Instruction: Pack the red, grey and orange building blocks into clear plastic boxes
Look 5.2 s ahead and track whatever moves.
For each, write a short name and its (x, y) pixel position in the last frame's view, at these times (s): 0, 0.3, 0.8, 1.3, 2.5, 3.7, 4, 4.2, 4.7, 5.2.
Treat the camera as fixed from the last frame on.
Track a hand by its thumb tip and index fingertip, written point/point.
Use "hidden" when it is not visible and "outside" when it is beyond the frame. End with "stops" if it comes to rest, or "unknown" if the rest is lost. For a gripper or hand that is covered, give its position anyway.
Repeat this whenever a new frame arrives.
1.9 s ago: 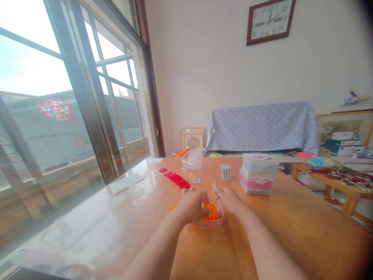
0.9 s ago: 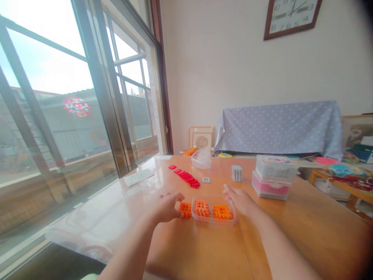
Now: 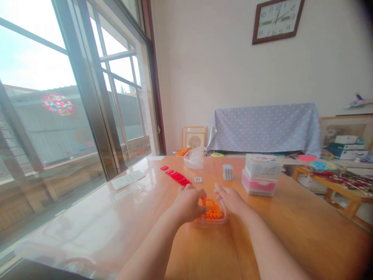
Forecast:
orange block: (208, 203) (215, 208) (213, 209) (213, 209) (213, 209) hidden hidden hidden hidden hidden
orange block: hidden (175, 208) (176, 209) (176, 210) (194, 196) (213, 209) (213, 209) (213, 209) hidden hidden
orange block: hidden hidden hidden hidden hidden (176, 212) (175, 210) (174, 201) (205, 200) (213, 206)
left hand: (206, 210)/(206, 199) (216, 215)/(213, 205) (193, 197)/(195, 195) (172, 219)/(177, 205) (191, 204)/(192, 192) (172, 220)/(175, 205) (171, 217)/(173, 205) (171, 207)/(174, 199) (202, 208)/(205, 196) (214, 213)/(213, 201)

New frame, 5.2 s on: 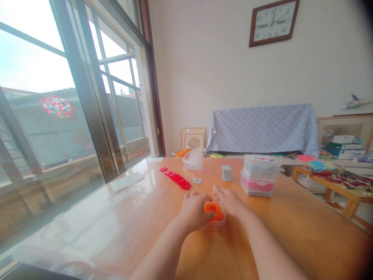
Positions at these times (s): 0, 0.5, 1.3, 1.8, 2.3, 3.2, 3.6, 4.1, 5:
clear plastic box with orange blocks: (216, 217) (216, 217) (216, 217) (216, 217) (216, 217) (216, 217) (216, 217) (216, 217) (201, 213)
clear plastic lid: (126, 194) (126, 194) (126, 197) (131, 209) (146, 213) (193, 194) (200, 202) (202, 205) (201, 207)
left hand: (212, 215)/(212, 203) (171, 217)/(173, 210) (127, 207)/(123, 202) (124, 222)/(127, 222) (139, 228)/(142, 228) (162, 220)/(163, 209) (173, 205)/(176, 208) (180, 205)/(181, 209) (181, 202)/(179, 211)
right hand: (214, 187)/(212, 196) (211, 193)/(210, 189) (132, 224)/(130, 218) (140, 226)/(138, 220) (154, 239)/(150, 233) (208, 202)/(211, 200) (218, 205)/(226, 199) (218, 206)/(226, 201) (223, 207)/(221, 207)

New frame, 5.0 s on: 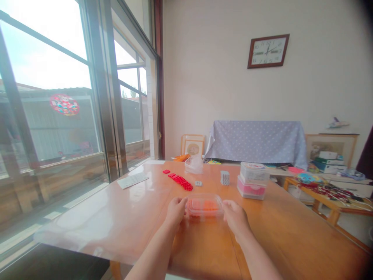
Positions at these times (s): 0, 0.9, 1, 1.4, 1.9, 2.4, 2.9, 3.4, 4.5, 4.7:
clear plastic box with orange blocks: (204, 209) (203, 209) (203, 209) (204, 209) (204, 209) (203, 208) (208, 206) (238, 206) (256, 203) (258, 203)
clear plastic lid: (204, 204) (203, 203) (203, 203) (204, 204) (204, 204) (203, 202) (208, 202) (238, 201) (257, 199) (260, 199)
left hand: (188, 197)/(186, 205) (188, 199)/(185, 205) (188, 200)/(185, 205) (189, 199)/(185, 203) (190, 198)/(186, 202) (190, 199)/(185, 202) (196, 198)/(193, 204) (224, 200)/(222, 201) (251, 201)/(246, 202) (248, 200)/(243, 203)

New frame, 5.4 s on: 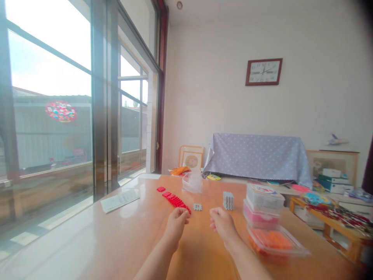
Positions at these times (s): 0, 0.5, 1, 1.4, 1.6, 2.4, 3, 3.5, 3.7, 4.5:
empty clear plastic box: (193, 181) (193, 181) (193, 181) (195, 177) (195, 177) (183, 212) (166, 208) (159, 202) (159, 201) (151, 215)
clear plastic lid: hidden (193, 173) (193, 174) (194, 171) (194, 172) (182, 207) (198, 205) (173, 225) (159, 229) (131, 240)
left hand: (190, 213)/(188, 215) (188, 212)/(185, 217) (187, 211)/(184, 216) (187, 210)/(184, 216) (183, 208)/(181, 212) (167, 201)/(168, 209) (152, 203)/(154, 209) (146, 203)/(147, 204) (146, 203)/(148, 203) (144, 204)/(139, 207)

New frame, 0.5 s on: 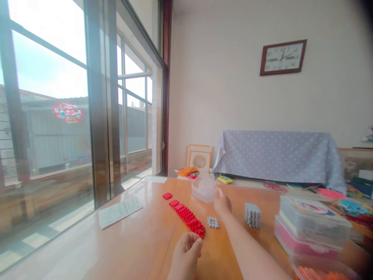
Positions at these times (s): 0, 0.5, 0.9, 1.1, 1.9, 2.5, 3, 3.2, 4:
empty clear plastic box: (205, 187) (204, 187) (207, 183) (208, 183) (198, 240) (174, 228) (165, 220) (164, 219) (153, 242)
clear plastic lid: (207, 180) (206, 181) (208, 177) (208, 179) (196, 235) (219, 230) (184, 257) (165, 262) (128, 274)
left hand: (203, 238)/(199, 243) (203, 237)/(198, 242) (203, 236)/(199, 242) (197, 233)/(194, 237) (175, 221)/(177, 230) (156, 223)/(158, 229) (148, 223)/(150, 221) (148, 223)/(150, 221) (145, 224)/(139, 226)

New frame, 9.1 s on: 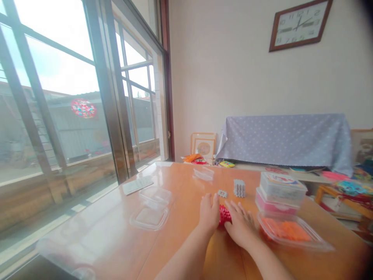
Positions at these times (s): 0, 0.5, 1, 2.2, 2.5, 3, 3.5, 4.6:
empty clear plastic box: (156, 198) (155, 200) (159, 197) (193, 203) stops
left hand: (215, 197)/(214, 195) (176, 200)/(172, 192) (170, 202)/(168, 196) (186, 206)/(184, 201) (193, 212)/(194, 206) (182, 210)/(186, 204) (191, 213)/(198, 211) (213, 226)/(219, 222)
right hand: (231, 224)/(227, 204) (234, 218)/(228, 200) (233, 215)/(229, 201) (237, 211)/(233, 200) (237, 211)/(232, 201) (235, 212)/(229, 203) (237, 211)/(231, 202) (242, 203)/(240, 198)

